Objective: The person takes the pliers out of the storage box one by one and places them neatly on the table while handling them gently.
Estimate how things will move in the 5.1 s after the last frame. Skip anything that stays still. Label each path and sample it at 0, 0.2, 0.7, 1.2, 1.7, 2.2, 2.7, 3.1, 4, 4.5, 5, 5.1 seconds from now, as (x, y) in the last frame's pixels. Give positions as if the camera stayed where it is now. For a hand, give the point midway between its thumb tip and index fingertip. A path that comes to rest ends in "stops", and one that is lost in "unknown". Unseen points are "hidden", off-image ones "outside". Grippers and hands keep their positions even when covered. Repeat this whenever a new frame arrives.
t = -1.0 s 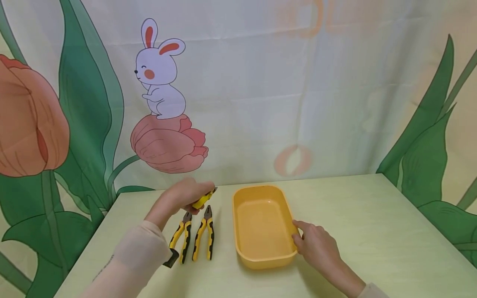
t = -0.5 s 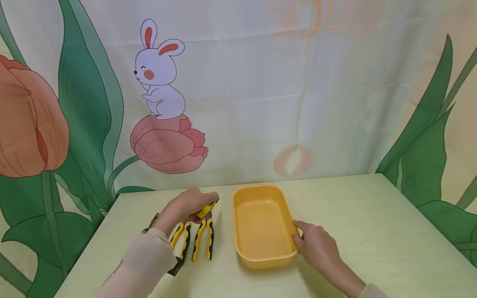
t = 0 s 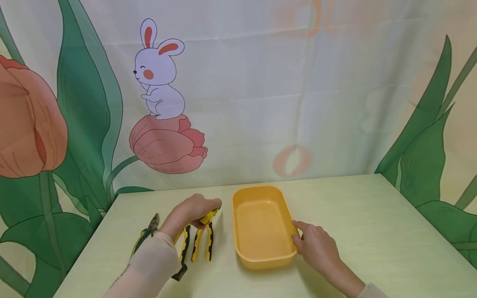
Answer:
yellow and black needle-nose pliers: (209, 215) (209, 217) (213, 219) (214, 221) (216, 224) (216, 226) (220, 225) (222, 225) (224, 225) stops
left hand: (213, 205) (214, 206) (217, 207) (219, 208) (219, 208) (219, 211) (220, 215) (221, 217) (224, 223) (229, 229) stops
right hand: (281, 220) (281, 220) (281, 220) (282, 220) (279, 222) (281, 222) (281, 223) (282, 223) (287, 222) stops

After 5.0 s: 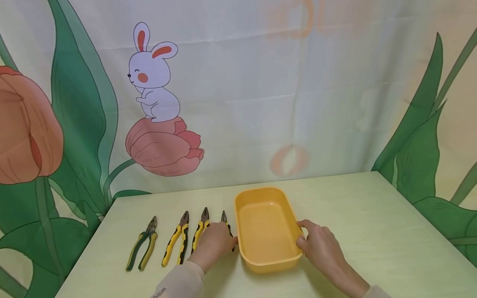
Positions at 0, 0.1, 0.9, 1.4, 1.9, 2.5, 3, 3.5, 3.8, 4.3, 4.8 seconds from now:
left hand: (229, 231) (229, 232) (229, 233) (229, 235) (229, 235) (229, 234) (228, 234) (228, 234) (225, 233) (219, 227) unknown

